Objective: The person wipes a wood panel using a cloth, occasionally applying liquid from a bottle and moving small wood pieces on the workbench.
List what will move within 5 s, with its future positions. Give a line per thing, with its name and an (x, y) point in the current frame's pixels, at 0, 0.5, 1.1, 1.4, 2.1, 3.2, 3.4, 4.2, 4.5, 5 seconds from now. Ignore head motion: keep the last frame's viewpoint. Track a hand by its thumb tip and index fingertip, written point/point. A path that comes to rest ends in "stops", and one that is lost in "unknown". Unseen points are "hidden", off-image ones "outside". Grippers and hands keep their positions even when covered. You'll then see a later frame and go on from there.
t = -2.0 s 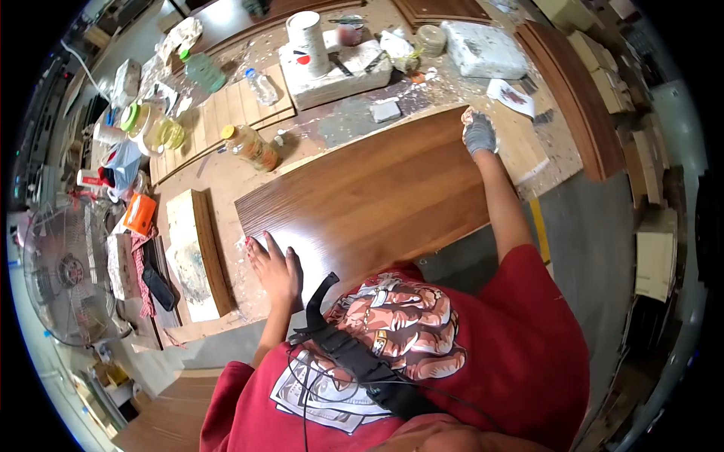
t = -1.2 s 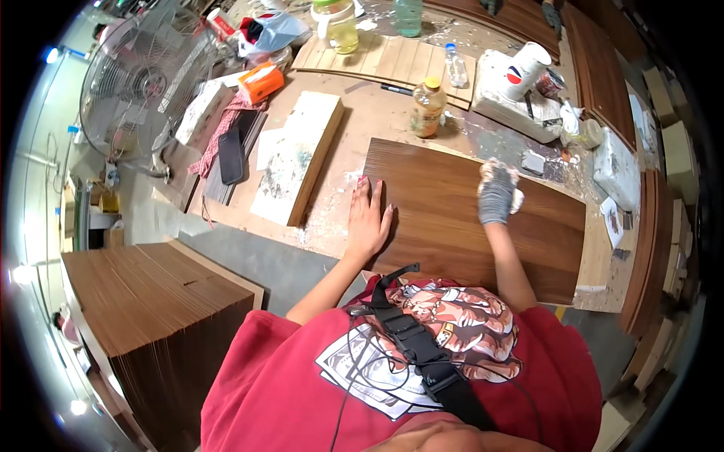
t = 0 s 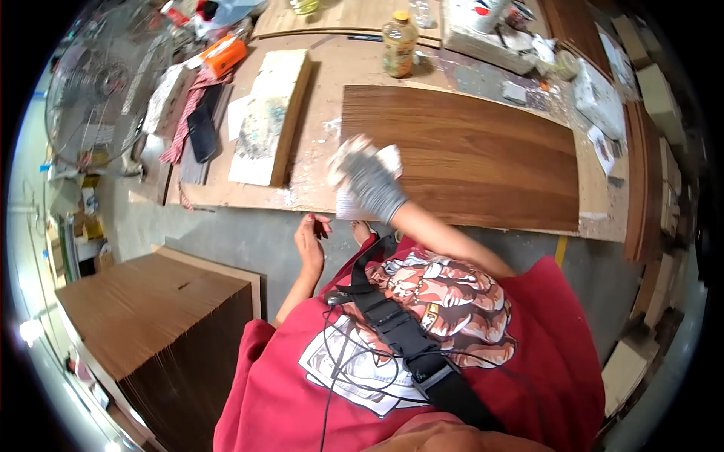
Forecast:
brown wood-grain panel: (466, 158) (466, 158) (466, 158) (466, 158) (466, 158) (459, 163) (467, 155) (510, 113) (500, 147) (466, 180)
stained white cloth: (360, 162) (504, 208) (550, 214) (557, 176) (560, 136) (565, 128) (574, 124) (657, 172) (643, 207) (603, 258)
left hand: (306, 216)/(327, 221) (333, 177)/(346, 183) (374, 163)/(352, 137) (369, 169)/(347, 140) (358, 154)/(337, 132) (323, 110)/(314, 109) (315, 91)/(307, 101) (255, 47)/(272, 37) (255, 112)/(281, 104) (273, 190)/(288, 171)
right hand: (349, 175)/(345, 161) (503, 208)/(510, 194) (547, 214)/(562, 209) (559, 177)/(570, 174) (558, 128)/(566, 132) (565, 129)/(572, 142) (577, 120)/(577, 131) (655, 180)/(655, 176) (642, 214)/(645, 212) (604, 261)/(606, 250)

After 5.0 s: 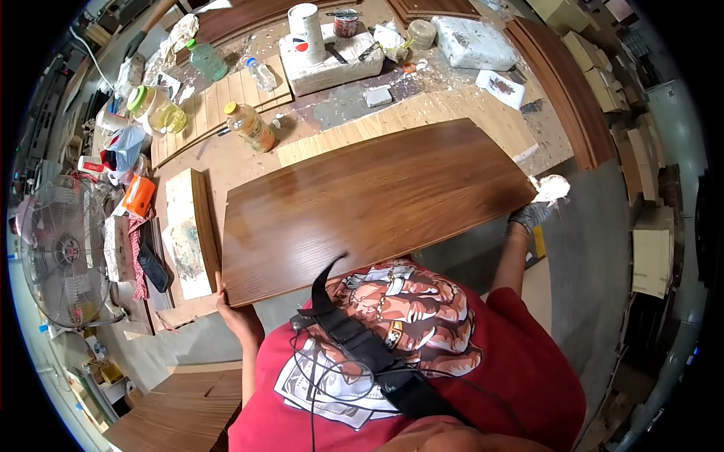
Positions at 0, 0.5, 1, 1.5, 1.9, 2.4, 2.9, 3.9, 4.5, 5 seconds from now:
brown wood-grain panel: (373, 201) (361, 190) stops
stained white cloth: (550, 190) (539, 161) (452, 145) (293, 195) (358, 237) (343, 233) (465, 163) (355, 153) (465, 141) (506, 183)
left hand: (216, 296)/(222, 275) (252, 286)/(277, 300) (264, 285)/(284, 300) (240, 303)/(263, 311) (231, 265)/(251, 276) (272, 229)/(267, 212) (273, 241)/(263, 220) stops
right hand: (552, 191)/(549, 180) (534, 165)/(538, 164) (455, 139)/(458, 123) (288, 208)/(280, 187) (367, 241)/(356, 224) (331, 258)/(329, 237) (456, 172)/(457, 159) (338, 159)/(334, 152) (453, 146)/(451, 133) (498, 183)/(497, 174)

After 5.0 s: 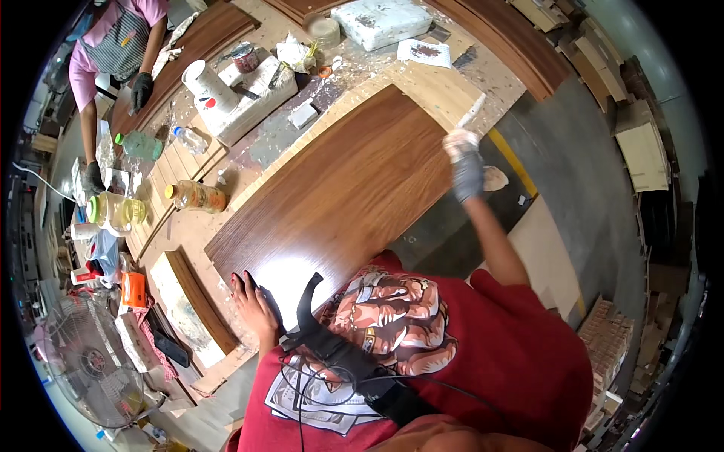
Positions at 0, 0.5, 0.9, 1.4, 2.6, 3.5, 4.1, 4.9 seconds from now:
stained white cloth: (466, 149) (380, 198) (361, 154) (285, 177) (345, 213) (389, 82) (325, 117) (325, 117)
small white sanding block: (302, 114) (302, 114) (302, 114) (302, 114) (302, 114) (302, 114) (302, 124) (210, 267)
left hand: (257, 286)/(246, 268) (258, 289)/(246, 271) (255, 313)/(245, 305) (285, 336)/(292, 336) (243, 316)/(263, 316) (261, 288)/(245, 276) (280, 285)/(258, 276) (282, 280)/(263, 272)
right hand: (458, 152)/(454, 143) (394, 187)/(388, 175) (368, 166)/(359, 153) (304, 169)/(290, 162) (366, 201)/(357, 196) (402, 89)/(392, 74) (306, 134)/(296, 119) (223, 256)/(210, 248)

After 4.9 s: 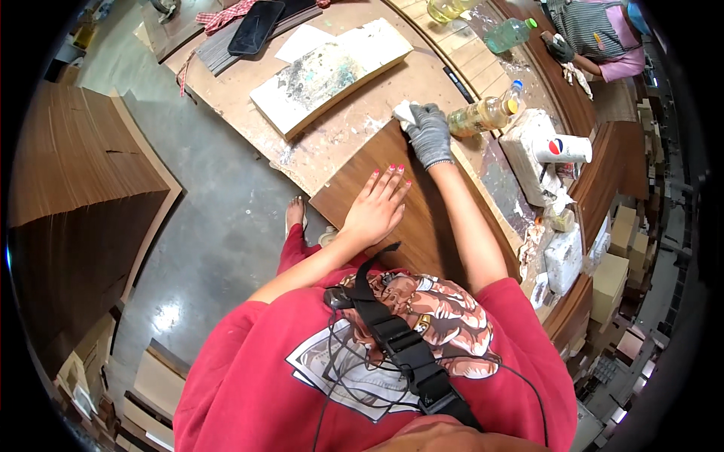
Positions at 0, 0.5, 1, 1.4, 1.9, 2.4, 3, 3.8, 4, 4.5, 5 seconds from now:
small white sanding block: (404, 113) (350, 162) (312, 196) (315, 194) (385, 125) (412, 106) (309, 206) (418, 99) (420, 116) (396, 182) (386, 200)
left hand: (403, 206)/(406, 182) (402, 213)/(404, 188) (398, 206)/(406, 180) (401, 206)/(407, 180) (402, 208)/(406, 183) (403, 207)/(407, 182) (403, 208)/(410, 182) (403, 205)/(406, 181) (403, 203)/(393, 169) (378, 198)/(374, 172) (361, 215)/(365, 188)
right hand: (406, 124)/(413, 107) (357, 179)/(361, 155) (331, 197)/(343, 164) (335, 201)/(334, 177) (393, 136)/(394, 121) (416, 114)/(421, 100) (324, 221)/(317, 196) (421, 107)/(424, 94) (437, 114)/(421, 110) (444, 191)/(449, 179) (522, 239)/(530, 235)

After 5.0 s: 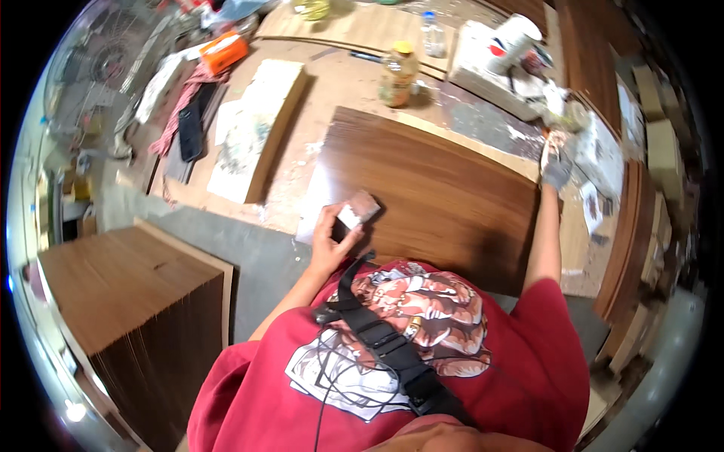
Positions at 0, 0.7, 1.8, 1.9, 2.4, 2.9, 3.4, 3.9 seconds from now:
stained white cloth: (552, 147) (326, 107) (292, 212) (287, 222) (284, 248) (312, 130) (303, 152) (304, 241)
small white sanding block: (359, 209) (369, 220) (384, 224) (383, 225) (385, 229) (382, 223) (386, 222) (397, 225)
left hand: (358, 228)/(345, 204) (369, 239)/(357, 214) (381, 242)/(372, 218) (381, 242)/(372, 216) (389, 244)/(376, 217) (382, 239)/(372, 213) (386, 237)/(376, 212) (381, 235)/(389, 210)
right hand: (547, 152)/(553, 143) (340, 108)/(338, 100) (331, 204)/(318, 200) (328, 217)/(316, 216) (320, 244)/(308, 241) (347, 119)/(338, 111) (330, 153)/(325, 145) (309, 243)/(303, 220)

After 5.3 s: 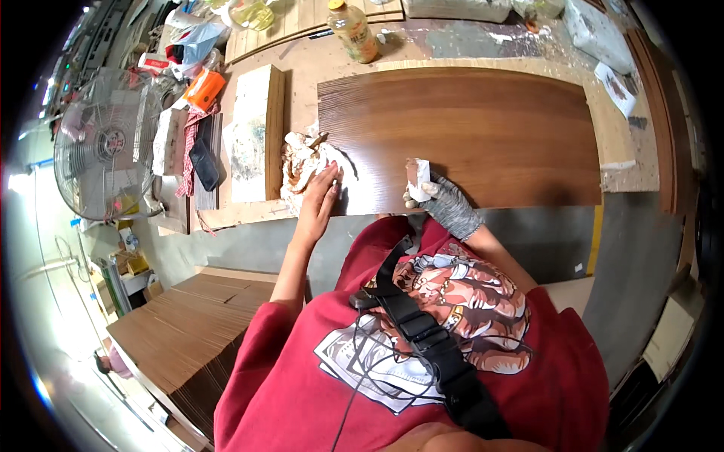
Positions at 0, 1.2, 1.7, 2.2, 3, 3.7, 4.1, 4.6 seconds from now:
stained white cloth: (310, 164) (331, 148) (337, 147) (341, 145) stops
small white sanding block: (419, 179) (387, 206) (431, 198) (473, 192) (435, 196) (558, 191) (545, 190) (612, 192)
left hand: (334, 190)/(339, 170) (338, 179)/(358, 152) (343, 176)/(360, 149) (357, 169)/(364, 141) (436, 132)/(445, 109) (436, 134)/(445, 112) (431, 134)/(439, 113) (429, 136)/(434, 113)
right hand: (426, 188)/(410, 178) (375, 216)/(393, 201) (418, 207)/(440, 197) (457, 198)/(480, 193) (423, 206)/(443, 187) (547, 191)/(562, 192) (530, 193)/(551, 188) (604, 189)/(614, 194)

